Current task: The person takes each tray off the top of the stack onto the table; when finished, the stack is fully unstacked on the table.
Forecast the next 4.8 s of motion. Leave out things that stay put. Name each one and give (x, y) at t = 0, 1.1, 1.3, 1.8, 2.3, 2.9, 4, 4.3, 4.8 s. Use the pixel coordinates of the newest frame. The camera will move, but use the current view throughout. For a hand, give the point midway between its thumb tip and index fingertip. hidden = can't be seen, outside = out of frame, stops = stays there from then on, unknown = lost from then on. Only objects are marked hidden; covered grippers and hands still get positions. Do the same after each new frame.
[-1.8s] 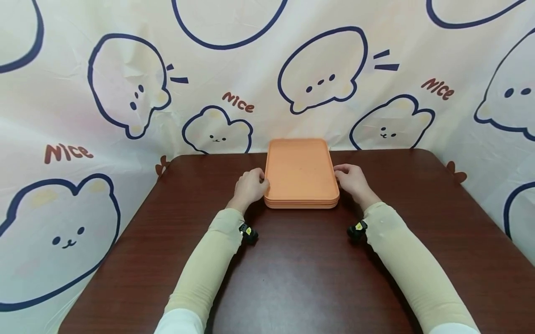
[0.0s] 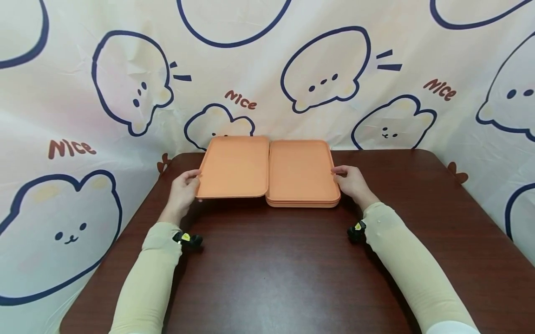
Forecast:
orange plastic tray: (235, 166) (205, 176) stops
orange plastic tray: (303, 171) (303, 171) (303, 171) (303, 171) (303, 171) (308, 169) (273, 171) (266, 171) (265, 171)
left hand: (193, 174) (164, 187) (163, 187) (207, 171) (254, 177) (263, 177) (230, 177) stops
right hand: (327, 173) (327, 174) (327, 173) (330, 174) (330, 176) (329, 177) (299, 177) (293, 177) (291, 178)

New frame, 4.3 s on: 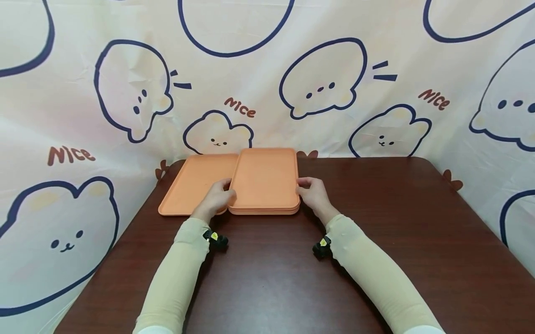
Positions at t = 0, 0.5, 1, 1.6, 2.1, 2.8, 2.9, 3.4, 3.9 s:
orange plastic tray: (265, 178) (264, 178) (263, 178) (264, 178) (278, 183) (304, 179) (313, 178) (338, 178) (335, 180)
right hand: (291, 184) (289, 185) (290, 183) (291, 185) (307, 180) (336, 180) (343, 179) (370, 183) (365, 185)

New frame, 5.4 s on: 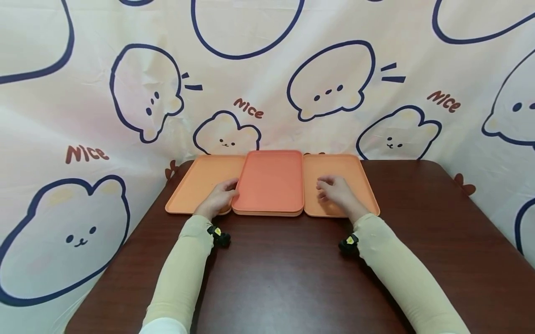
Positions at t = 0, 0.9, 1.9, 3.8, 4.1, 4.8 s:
coral red plastic tray: (271, 181) (273, 179) (333, 175) hidden (409, 187) (409, 187)
right hand: (313, 180) (301, 179) (362, 176) unknown

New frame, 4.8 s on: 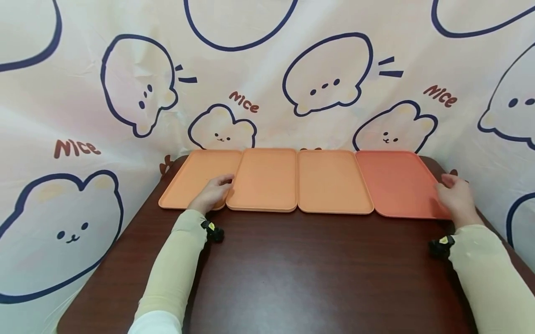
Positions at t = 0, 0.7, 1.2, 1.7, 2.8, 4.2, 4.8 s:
orange plastic tray: (264, 178) (264, 178) (264, 178) (264, 178) (280, 173) (301, 210) (307, 228)
right hand: (434, 178) (329, 166) (300, 169) (291, 176) (303, 168) (308, 177) (304, 189)

